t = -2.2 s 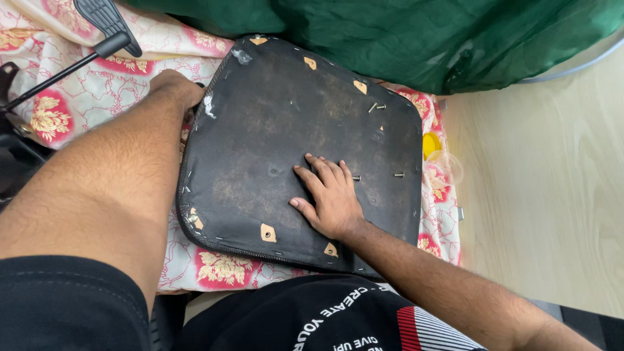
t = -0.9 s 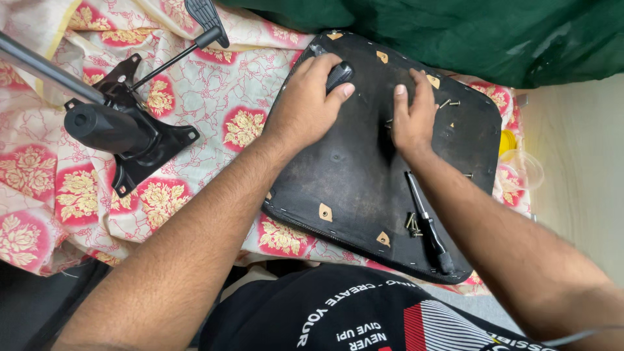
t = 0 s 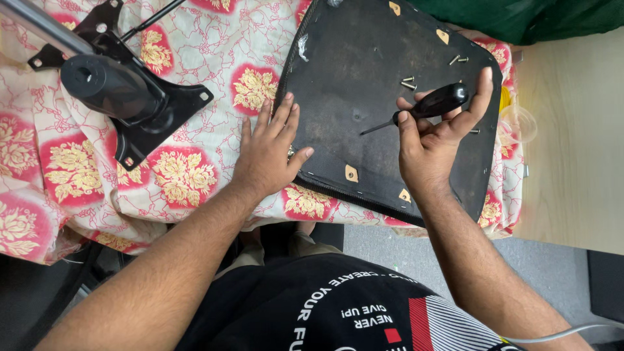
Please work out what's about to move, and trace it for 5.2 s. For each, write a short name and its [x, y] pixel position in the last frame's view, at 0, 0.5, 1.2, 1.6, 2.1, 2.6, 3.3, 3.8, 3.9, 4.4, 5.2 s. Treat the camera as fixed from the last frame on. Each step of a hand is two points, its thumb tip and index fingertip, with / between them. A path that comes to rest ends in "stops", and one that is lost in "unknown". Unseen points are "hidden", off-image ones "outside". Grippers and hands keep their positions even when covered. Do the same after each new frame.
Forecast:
black-handled screwdriver: [421, 109] [361, 113] [342, 115] [337, 117] [324, 116] [327, 119] [330, 125] [333, 124] [342, 126] [340, 118] [334, 117]
left hand: [310, 154]/[294, 106] [299, 156]/[287, 101] [298, 158]/[287, 103] [297, 160]/[286, 104] [299, 160]/[288, 101] [299, 160]/[291, 101] [300, 160]/[293, 103] [299, 160]/[292, 104] [300, 161]/[292, 104] [307, 156]/[311, 123] [316, 149]/[312, 143]
right hand: [406, 112]/[481, 83] [345, 121]/[410, 80] [320, 121]/[370, 73] [334, 120]/[358, 78] [320, 112]/[333, 79] [344, 113]/[353, 70] [341, 125]/[350, 92] [345, 124]/[352, 90] [334, 125]/[357, 96] [344, 118]/[355, 83] [345, 118]/[357, 75]

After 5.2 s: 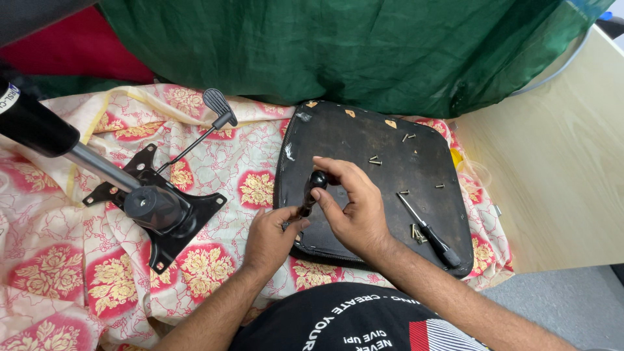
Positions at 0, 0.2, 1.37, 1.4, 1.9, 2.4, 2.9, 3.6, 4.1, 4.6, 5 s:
left hand: [306, 222]/[302, 219] [300, 220]/[304, 205] [309, 213]/[304, 200] [311, 212]/[303, 201] [311, 213]/[303, 199] [309, 214]/[305, 196] [308, 215]/[304, 195] [306, 212]/[305, 195] [307, 211]/[305, 193] [306, 214]/[304, 196] [308, 212]/[308, 189]
right hand: [317, 192]/[316, 163] [317, 198]/[313, 177] [308, 200]/[305, 175] [307, 200]/[306, 175] [309, 195]/[312, 178] [309, 195]/[312, 180] [309, 191]/[312, 178] [318, 187]/[318, 163] [322, 186]/[316, 165] [317, 187]/[319, 162] [318, 190]/[317, 162]

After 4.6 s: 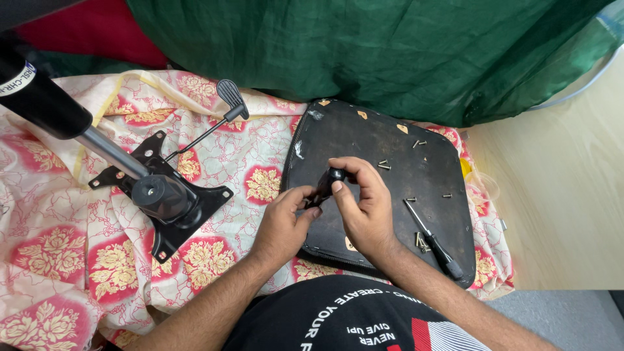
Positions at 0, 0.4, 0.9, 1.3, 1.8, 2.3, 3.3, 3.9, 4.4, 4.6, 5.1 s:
right hand: [331, 185]/[336, 161] [332, 189]/[334, 161] [330, 190]/[334, 160] [329, 188]/[332, 169] [328, 186]/[330, 166] [329, 185]/[332, 164] [335, 185]/[336, 160] [327, 193]/[330, 174] [327, 192]/[329, 173] [327, 193]/[327, 173] [331, 194]/[333, 170]

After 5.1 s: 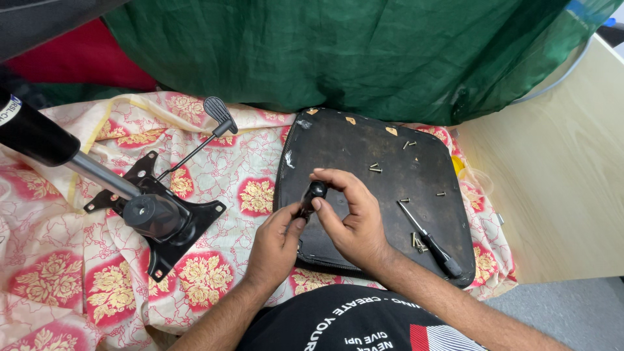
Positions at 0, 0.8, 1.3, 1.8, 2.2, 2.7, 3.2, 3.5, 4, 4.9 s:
left hand: [303, 220]/[304, 205] [304, 219]/[306, 201] [304, 218]/[306, 200] [303, 212]/[308, 200] [305, 211]/[309, 193] [309, 218]/[306, 203] [308, 218]/[304, 201] [306, 216]/[302, 201] [306, 216]/[301, 201] [306, 217]/[307, 205]

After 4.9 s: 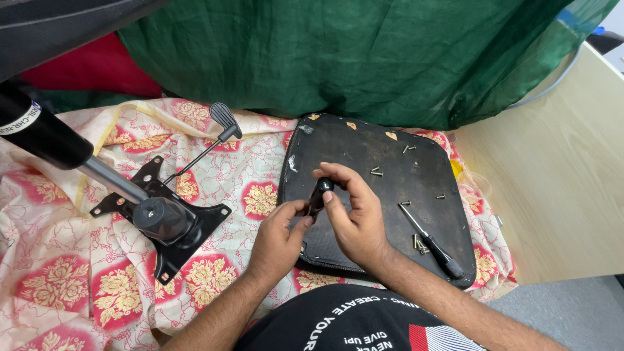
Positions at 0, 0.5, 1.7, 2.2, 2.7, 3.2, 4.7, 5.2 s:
left hand: [309, 219]/[310, 208] [307, 222]/[305, 209] [311, 220]/[306, 198] [310, 220]/[308, 202] [308, 219]/[306, 197] [306, 216]/[306, 199] [305, 223]/[297, 207] [306, 222]/[297, 205]
right hand: [325, 196]/[322, 174] [323, 197]/[318, 178] [312, 200]/[318, 183] [312, 198]/[316, 179] [315, 198]/[314, 180] [316, 197]/[318, 176] [320, 199]/[313, 171] [321, 199]/[318, 169]

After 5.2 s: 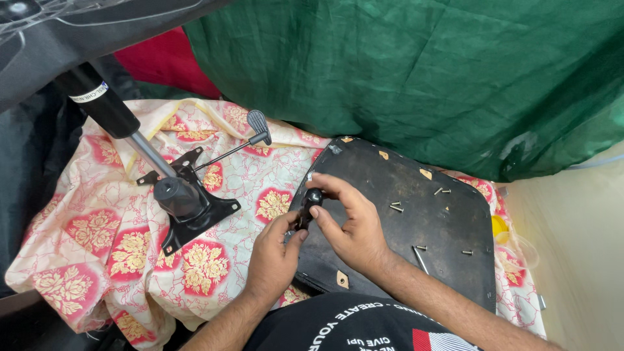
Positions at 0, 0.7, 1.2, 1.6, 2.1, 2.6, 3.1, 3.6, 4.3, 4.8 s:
black-handled screwdriver: [306, 210] [309, 222] [307, 224] [313, 214] [318, 214] [320, 213] [316, 218] [320, 215] [316, 219] [322, 213]
left hand: [305, 234]/[301, 217] [311, 238]/[302, 218] [315, 237]/[305, 219] [311, 233]/[305, 217] [309, 232]/[309, 219] [311, 233]/[311, 218] [320, 239]/[310, 223] [312, 232]/[316, 217] [318, 238]/[319, 213] [314, 232]/[317, 217]
right hand: [316, 211]/[316, 181] [310, 216]/[313, 198] [309, 214]/[312, 198] [319, 208]/[314, 190] [325, 208]/[323, 191] [327, 207]/[325, 188] [322, 211]/[318, 194] [324, 205]/[325, 187] [321, 210]/[324, 195] [330, 208]/[324, 191]

